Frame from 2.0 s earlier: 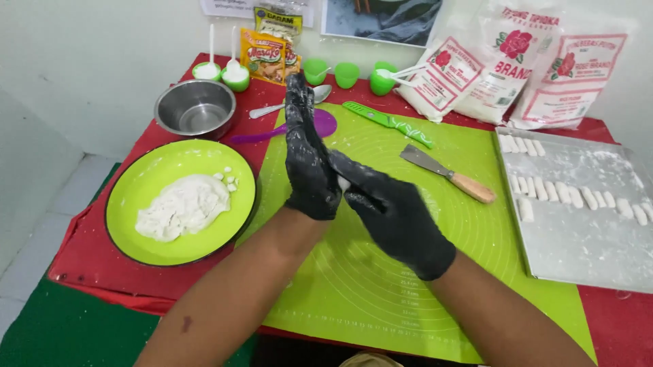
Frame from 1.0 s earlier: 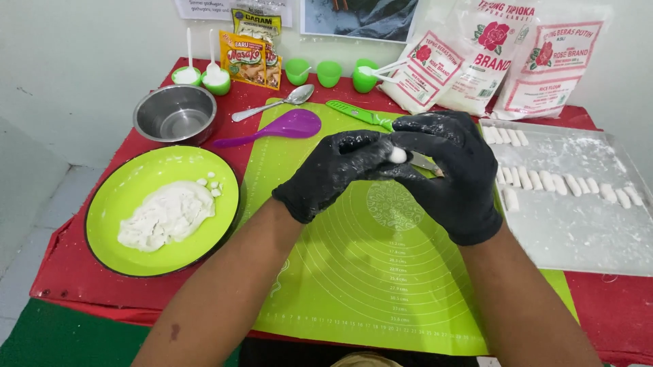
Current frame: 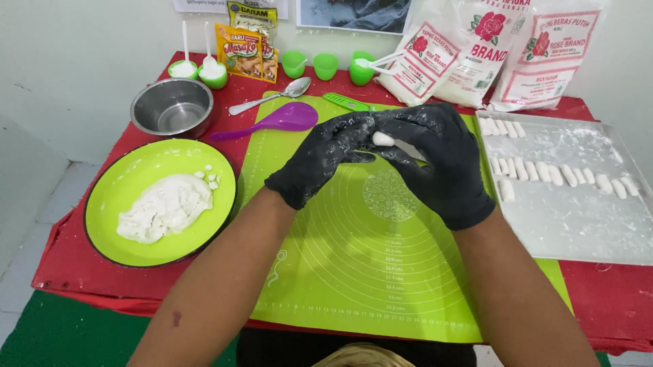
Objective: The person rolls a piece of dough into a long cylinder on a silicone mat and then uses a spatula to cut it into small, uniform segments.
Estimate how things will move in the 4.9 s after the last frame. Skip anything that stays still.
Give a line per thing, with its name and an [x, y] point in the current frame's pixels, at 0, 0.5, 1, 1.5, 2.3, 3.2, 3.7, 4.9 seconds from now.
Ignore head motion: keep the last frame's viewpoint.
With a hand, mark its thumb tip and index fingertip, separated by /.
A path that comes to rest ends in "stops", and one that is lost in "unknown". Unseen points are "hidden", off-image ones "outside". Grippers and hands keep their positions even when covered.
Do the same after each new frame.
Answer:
small piece of white dough: [383, 139] [389, 147] [384, 149] [387, 149] [390, 147] [386, 187] [376, 182] hidden
left hand: [382, 133]/[384, 117] [379, 137]/[383, 127] [382, 141]/[384, 127] [390, 150]/[393, 131] [377, 130]/[387, 126] [367, 113]/[373, 104] [372, 166]/[370, 145] [357, 238]/[329, 165]
right hand: [377, 145]/[379, 126] [374, 153]/[383, 128] [372, 153]/[379, 130] [375, 154]/[376, 130] [382, 155]/[384, 135] [381, 199]/[376, 185] [375, 194]/[373, 177] [342, 199]/[336, 153]

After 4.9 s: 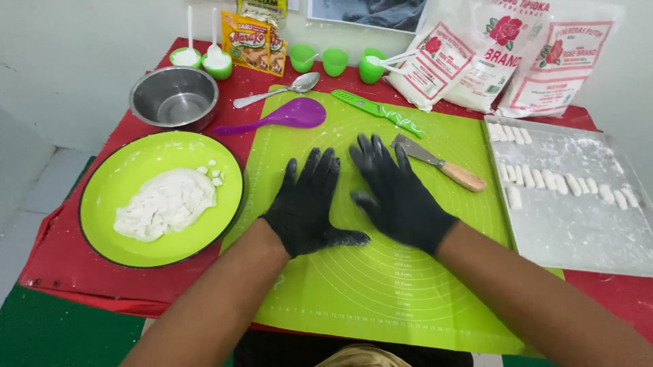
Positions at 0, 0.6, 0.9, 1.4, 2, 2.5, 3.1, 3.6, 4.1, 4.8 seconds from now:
small piece of white dough: hidden hidden [396, 212] hidden hidden hidden [360, 158] [385, 204] [389, 209] [399, 203]
right hand: [350, 199]/[346, 152] [351, 201]/[341, 152] [415, 277]/[398, 219] [335, 175]/[332, 130] [366, 229]/[357, 174] [400, 259]/[394, 197] [327, 94]/[312, 54] [407, 270]/[390, 209] [377, 234]/[371, 175] [396, 212]/[408, 197]

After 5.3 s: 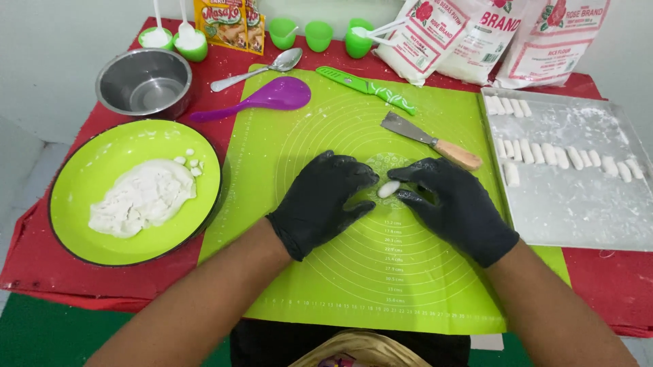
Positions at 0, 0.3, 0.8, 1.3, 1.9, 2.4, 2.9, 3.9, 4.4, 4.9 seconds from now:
small piece of white dough: [389, 189] [390, 189] [390, 190] [386, 190] [388, 188] [389, 189] [390, 192] [390, 193] [384, 196] [389, 205]
left hand: [375, 205]/[374, 178] [384, 202]/[379, 185] [382, 194]/[383, 185] [383, 192]/[380, 185] [380, 189]/[376, 183] [382, 194]/[380, 186] [383, 192]/[383, 186] [386, 196]/[381, 188] [372, 173]/[367, 168] [368, 165]/[363, 162]
right hand: [398, 192]/[391, 172] [399, 190]/[393, 174] [397, 188]/[393, 174] [393, 191]/[390, 182] [394, 188]/[388, 178] [394, 193]/[385, 176] [394, 194]/[387, 179] [395, 195]/[390, 178] [389, 201]/[379, 190] [391, 211]/[375, 197]

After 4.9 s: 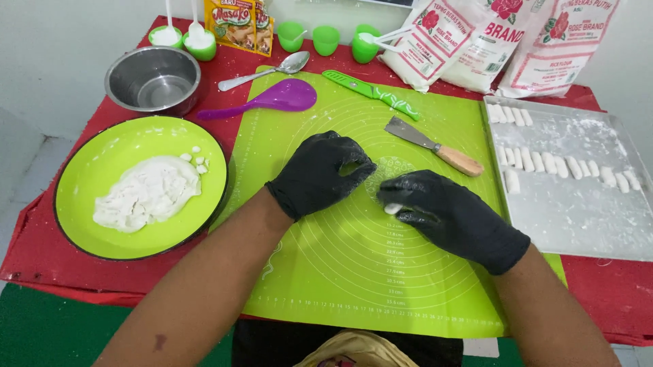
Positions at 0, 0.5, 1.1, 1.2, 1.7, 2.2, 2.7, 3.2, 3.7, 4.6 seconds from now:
small piece of white dough: [393, 208] [392, 194] [393, 194] [392, 195] [394, 193] [385, 197] [352, 159] hidden hidden hidden
left hand: [373, 168]/[368, 165] [371, 165]/[367, 162] [368, 166]/[365, 160] [369, 166]/[365, 161] [369, 166]/[365, 160] [352, 128]/[355, 113] [310, 91]/[306, 67] [317, 102]/[323, 72] [336, 115]/[344, 89] [330, 104]/[323, 70]
right hand: [395, 214]/[380, 199] [393, 204]/[382, 177] [394, 203]/[394, 176] [388, 209]/[395, 178] [386, 203]/[396, 181] [374, 232]/[368, 168] [300, 90]/[288, 56] [374, 229]/[355, 171] [383, 241]/[373, 184] [346, 201]/[332, 155]

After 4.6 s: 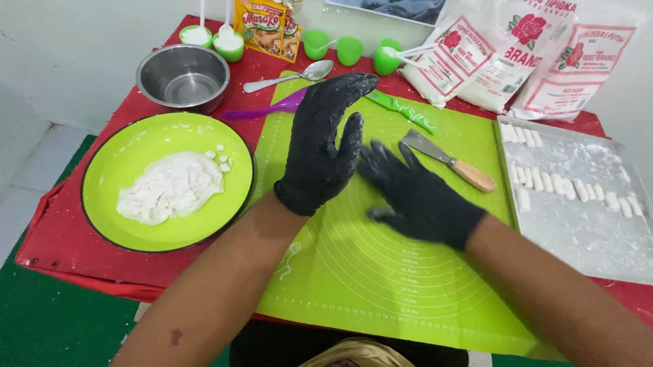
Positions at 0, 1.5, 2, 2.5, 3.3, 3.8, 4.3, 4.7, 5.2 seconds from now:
small piece of white dough: hidden hidden [406, 211] [400, 206] [389, 196] [373, 175] [360, 159] [384, 172] [455, 210]
left hand: [367, 113]/[365, 81] [359, 112]/[362, 79] [358, 114]/[372, 87] [351, 113]/[365, 82] [347, 110]/[363, 80] [350, 111]/[366, 81] [350, 106]/[348, 73] [366, 122]/[372, 91] [370, 169]/[379, 143]
right hand: [368, 208]/[357, 162] [363, 199]/[348, 156] [452, 250]/[443, 221] [329, 167]/[317, 132] [415, 270]/[391, 212] [375, 237]/[371, 175] [308, 128]/[300, 87] [360, 218]/[353, 166] [423, 280]/[419, 221]

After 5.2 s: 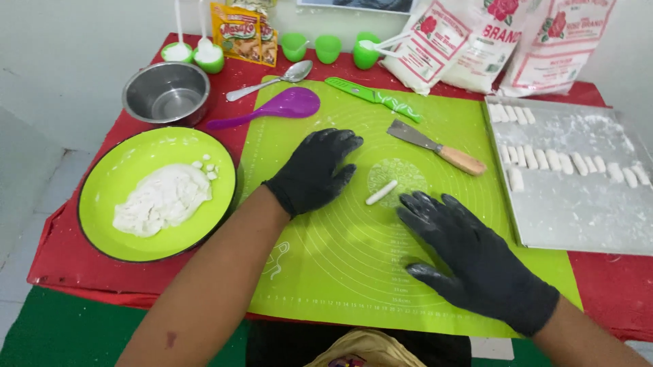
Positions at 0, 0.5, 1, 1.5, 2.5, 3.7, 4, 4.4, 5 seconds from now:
small piece of white dough: [382, 192] [382, 192] [382, 192] [382, 192] [344, 167] [339, 174] [338, 175] [352, 184] [378, 202]
left hand: [355, 166]/[360, 140] [315, 107]/[320, 79] [305, 109]/[311, 76] [313, 109]/[324, 84] [305, 111]/[306, 77] [337, 122]/[335, 85] [318, 105]/[309, 70] [303, 108]/[304, 69] [312, 112]/[315, 77]
right hand: [408, 271]/[398, 213] [309, 171]/[300, 128] [308, 146]/[297, 101] [433, 290]/[411, 238] [295, 143]/[287, 103] [333, 216]/[322, 165] [289, 141]/[282, 117] [318, 160]/[301, 119] [418, 296]/[398, 228]

